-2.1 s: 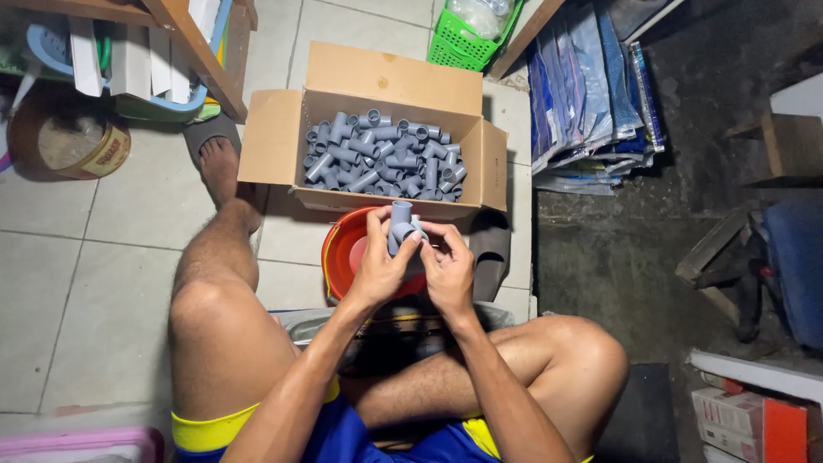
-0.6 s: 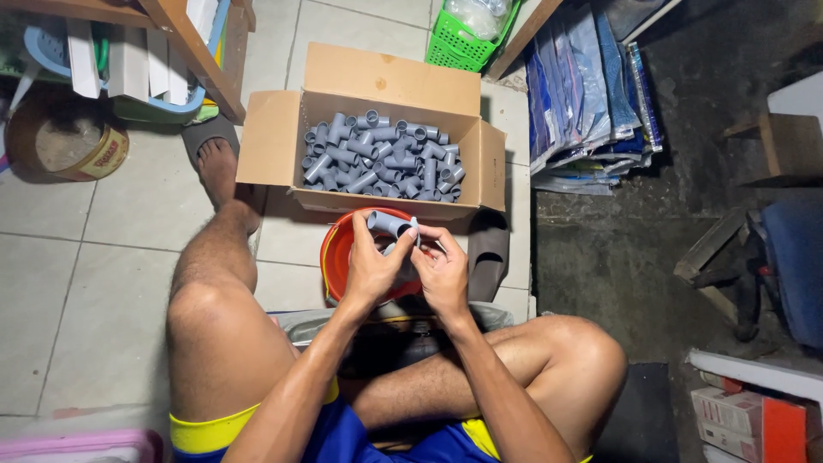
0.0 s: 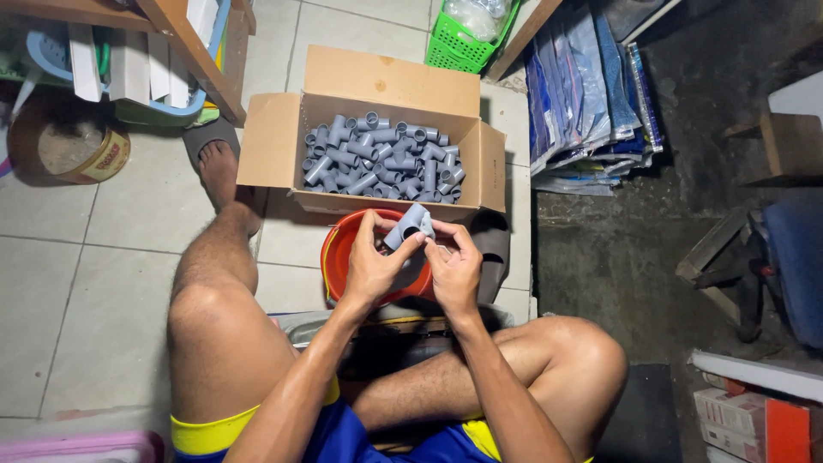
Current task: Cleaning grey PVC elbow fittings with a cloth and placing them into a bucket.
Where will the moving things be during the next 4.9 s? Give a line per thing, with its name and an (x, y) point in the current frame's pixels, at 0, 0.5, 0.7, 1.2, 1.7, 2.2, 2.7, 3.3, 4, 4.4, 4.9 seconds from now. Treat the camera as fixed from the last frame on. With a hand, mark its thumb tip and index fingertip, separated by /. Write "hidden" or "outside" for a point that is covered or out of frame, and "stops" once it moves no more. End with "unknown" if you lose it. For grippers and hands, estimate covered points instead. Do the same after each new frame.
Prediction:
grey PVC tee fitting: (408, 229) (404, 224) (403, 225) (391, 224) (395, 225) (411, 236) (416, 233) (422, 239) (406, 238) (410, 248) (410, 239)
grey cloth: (422, 225) (413, 246) (410, 252) (401, 251) (409, 248) (427, 233) (425, 223) (424, 221) (414, 229) (416, 264) (408, 233)
left hand: (423, 242)/(395, 232) (414, 234)/(410, 219) (407, 230)/(410, 217) (389, 226)/(388, 198) (397, 244)/(392, 205) (416, 264)/(406, 222) (426, 251)/(413, 220) (435, 258)/(423, 224) (416, 255)/(406, 205) (411, 274)/(420, 217) (418, 247)/(397, 236)
right hand: (421, 240)/(427, 222) (411, 246)/(415, 231) (409, 249)/(411, 236) (396, 250)/(397, 238) (407, 239)/(407, 229) (426, 231)/(426, 220) (429, 241)/(426, 223) (427, 244)/(427, 225) (418, 236)/(417, 226) (418, 236)/(419, 226) (416, 235)/(410, 213)

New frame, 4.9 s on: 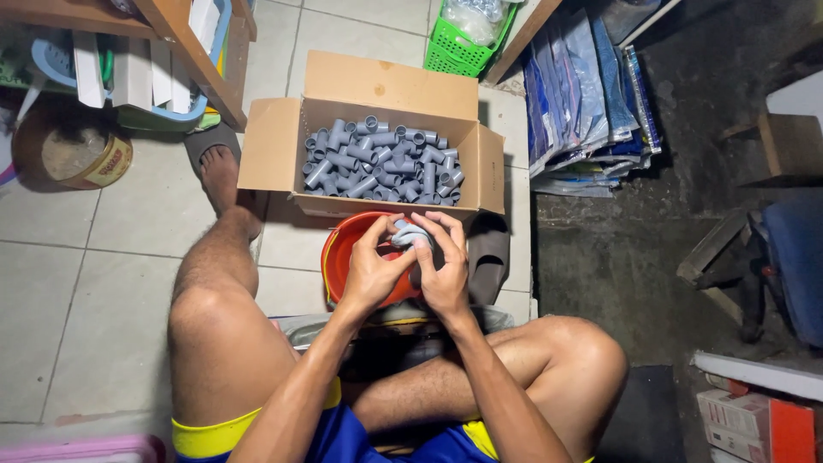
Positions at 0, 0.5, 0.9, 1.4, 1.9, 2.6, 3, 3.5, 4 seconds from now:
grey PVC tee fitting: (411, 242) (405, 242) (418, 238) (430, 235) (429, 236) (435, 224) (423, 225) (415, 237) (419, 230)
grey cloth: (409, 237) (388, 231) (399, 256) (400, 245) (404, 230) (403, 247) (404, 246) (402, 258) (405, 248)
left hand: (419, 250)/(398, 239) (398, 227)/(382, 232) (399, 229)/(393, 233) (397, 223)/(400, 228) (412, 240)/(422, 228) (419, 252)/(421, 231) (408, 254)/(401, 229) (408, 254)/(407, 229) (409, 244)/(400, 212)
right hand: (416, 239)/(411, 216) (395, 256)/(402, 227) (411, 242)/(413, 221) (448, 224)/(446, 216) (434, 236)/(439, 210) (435, 231)/(443, 196) (411, 242)/(425, 201) (400, 258)/(393, 221) (419, 245)/(415, 210)

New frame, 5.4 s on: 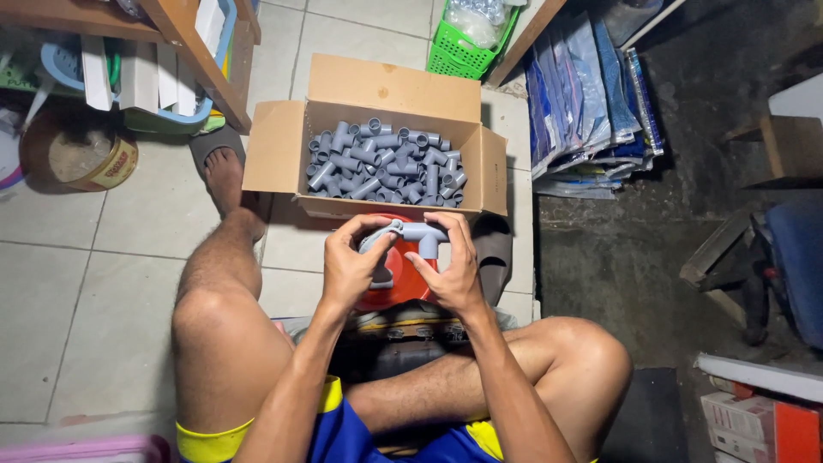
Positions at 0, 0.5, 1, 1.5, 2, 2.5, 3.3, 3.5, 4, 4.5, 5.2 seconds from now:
grey PVC tee fitting: (426, 237) (424, 238) (430, 239) (435, 236) (422, 231) (424, 230) (424, 234) (423, 238) (424, 238) (492, 199) (410, 227)
grey cloth: (381, 247) (382, 256) (384, 264) (392, 248) (394, 264) (381, 255) (384, 255) (385, 258) (386, 257) (384, 234) (411, 271)
left hand: (395, 239)/(393, 222) (400, 239)/(402, 230) (400, 237)/(402, 234) (405, 245)/(411, 222) (391, 231)/(392, 212) (396, 240)/(397, 224) (395, 241)/(398, 228) (398, 245)/(399, 231) (401, 247)/(402, 232) (388, 230)/(386, 215) (412, 242)/(395, 199)
right hand: (404, 254)/(425, 216) (404, 254)/(425, 222) (402, 255)/(435, 223) (412, 242)/(446, 217) (421, 239)/(426, 214) (435, 234)/(432, 213) (436, 234)/(433, 230) (440, 228)/(429, 233) (442, 229)/(429, 216) (508, 211)/(495, 212) (418, 239)/(419, 215)

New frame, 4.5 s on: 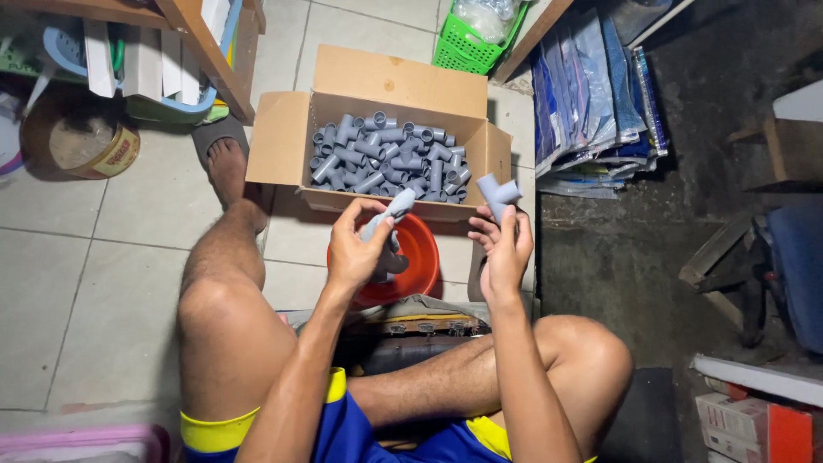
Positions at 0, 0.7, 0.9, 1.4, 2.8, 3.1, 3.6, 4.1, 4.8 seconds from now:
grey PVC tee fitting: (498, 195) (415, 222) (411, 216) (380, 202) (391, 219) (393, 223) (401, 224) stops
grey cloth: (388, 229) (415, 267) (412, 258) (432, 252) (414, 260) (413, 266) (420, 246) stops
left hand: (393, 225)/(391, 210) (417, 238)/(401, 194) (408, 225)/(396, 204) (384, 207)/(367, 200) (390, 224)/(378, 206) (396, 228)/(376, 209) (408, 236)/(389, 214) stops
right hand: (514, 208)/(501, 209) (423, 234)/(424, 211) (407, 245)/(431, 199) (470, 219)/(474, 203) (412, 246)/(414, 239) (417, 242)/(418, 236) (490, 122)/(519, 109) (487, 143)/(477, 120) (494, 126)/(497, 112)

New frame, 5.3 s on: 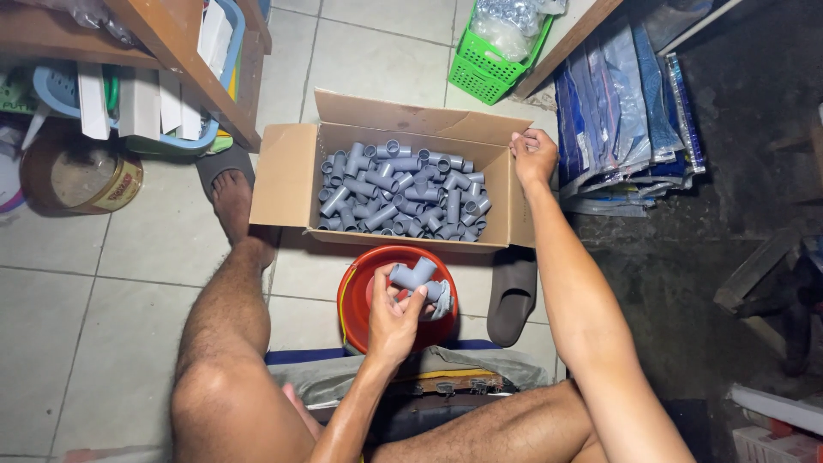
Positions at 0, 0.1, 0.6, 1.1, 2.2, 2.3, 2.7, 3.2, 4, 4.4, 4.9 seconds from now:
grey cloth: (438, 300) (437, 299) (428, 305) (432, 305) (428, 326) (428, 327) (433, 325) (440, 312) (430, 333) (448, 304) (440, 311)
left hand: (421, 290)/(402, 265) (421, 289)/(401, 264) (413, 296)/(390, 272) (406, 295)/(383, 268) (410, 303)/(386, 270) (411, 305)/(389, 274) (420, 303)/(395, 270) (427, 287)/(409, 259) (433, 291)/(420, 249) stops
right hand: (516, 136)/(521, 132) (513, 137)/(519, 132) (512, 148)/(528, 144) (435, 319)/(447, 286) (441, 312)/(440, 300) (440, 313)/(439, 301) (444, 304)/(449, 294) (445, 297)/(452, 290) (459, 285)/(451, 282) (451, 293)/(463, 281) (449, 298)/(448, 283)

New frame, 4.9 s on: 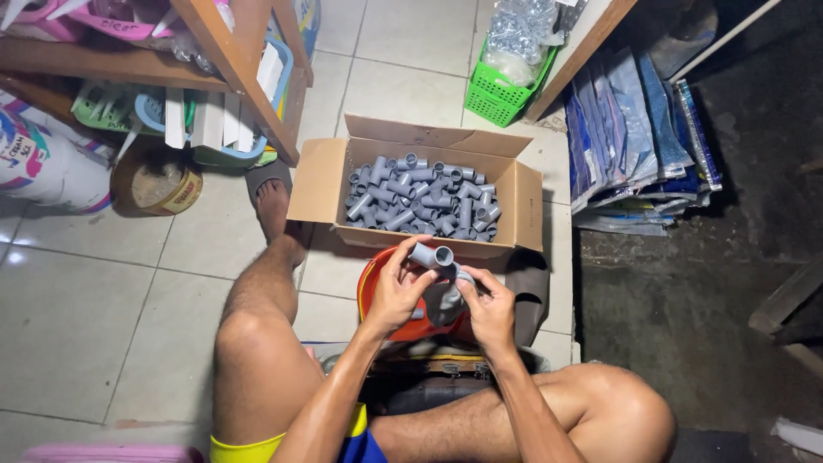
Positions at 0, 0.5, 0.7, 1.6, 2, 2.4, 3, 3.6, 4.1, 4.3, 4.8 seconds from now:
grey PVC tee fitting: (433, 258) (444, 267) (446, 272) (440, 262) (440, 270) (438, 276) (442, 258) (446, 295) (434, 264) (435, 266) (446, 300)
grey cloth: (447, 295) (462, 291) (449, 313) (464, 291) (451, 304) (448, 321) (456, 285) (468, 298) (448, 297) (449, 298) (471, 291)
left hand: (440, 275)/(431, 236) (430, 266)/(436, 246) (424, 282)/(444, 267) (426, 270)/(427, 260) (425, 272)/(430, 256) (417, 294)/(426, 265) (451, 277)/(441, 256) (438, 312)/(452, 279) (437, 285)/(429, 254) (438, 286)/(426, 255) (443, 315)/(448, 278)
right hand: (455, 283)/(455, 271) (468, 277)/(467, 266) (471, 280)/(465, 269) (468, 274)/(467, 265) (469, 274)/(465, 266) (465, 282)/(457, 276) (465, 282)/(463, 270) (464, 290)/(453, 275) (457, 297)/(455, 285) (467, 298)/(462, 284) (480, 298)/(469, 274)

